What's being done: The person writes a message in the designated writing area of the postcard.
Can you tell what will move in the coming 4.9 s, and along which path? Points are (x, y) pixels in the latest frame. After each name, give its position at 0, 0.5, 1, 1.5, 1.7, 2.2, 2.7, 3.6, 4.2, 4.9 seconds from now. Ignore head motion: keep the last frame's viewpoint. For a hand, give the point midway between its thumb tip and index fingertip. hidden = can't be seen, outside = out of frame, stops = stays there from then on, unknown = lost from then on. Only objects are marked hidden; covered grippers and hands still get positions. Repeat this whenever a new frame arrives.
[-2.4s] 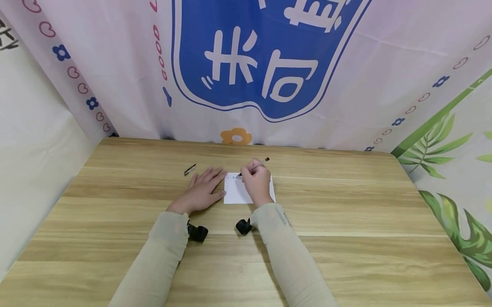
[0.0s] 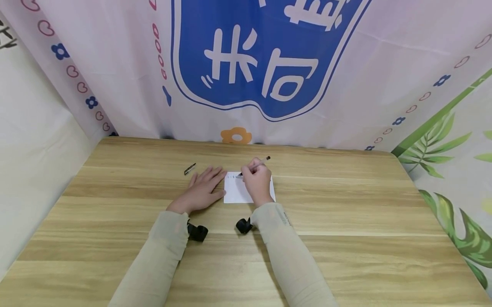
clear pen with black grip: (254, 167) (257, 166) (268, 164) (281, 166) (286, 168) (286, 168) (283, 167) (282, 167) stops
right hand: (239, 169) (242, 168) (250, 164) (266, 165) (271, 166) (271, 165) (268, 165) stops

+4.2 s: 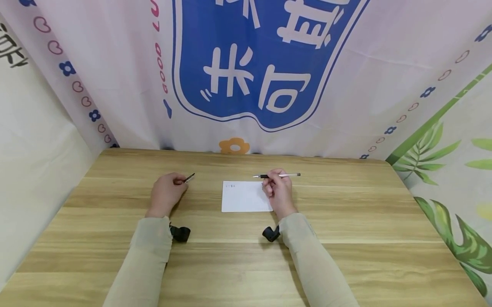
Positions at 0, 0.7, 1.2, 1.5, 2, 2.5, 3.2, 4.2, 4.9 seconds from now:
clear pen with black grip: (277, 176) (275, 176) (276, 176) (276, 175) (273, 175) (270, 175) (267, 177) (261, 179) (260, 179)
pen cap with black clip: (189, 177) (193, 180) (203, 181) (210, 181) (224, 183) (235, 187) stops
left hand: (180, 181) (181, 180) (191, 181) (198, 182) (211, 184) (223, 188) (224, 187) stops
right hand: (262, 173) (262, 174) (261, 173) (261, 174) (258, 174) (257, 173) (253, 177) (249, 179) (248, 179)

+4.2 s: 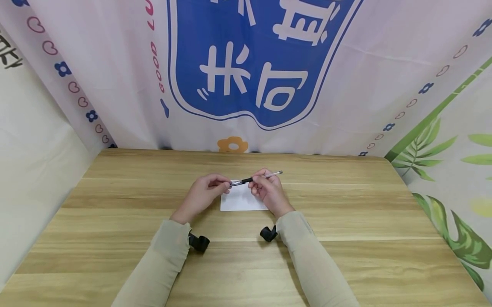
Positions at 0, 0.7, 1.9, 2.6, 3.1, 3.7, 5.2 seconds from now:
clear pen with black grip: (259, 177) (258, 178) (258, 178) (258, 177) (248, 178) (241, 185) (262, 176)
pen cap with black clip: (237, 182) (234, 182) (236, 181) (238, 179) (228, 175) (224, 174) (252, 161)
left hand: (224, 184) (222, 183) (222, 182) (224, 180) (215, 174) (213, 171) (217, 174)

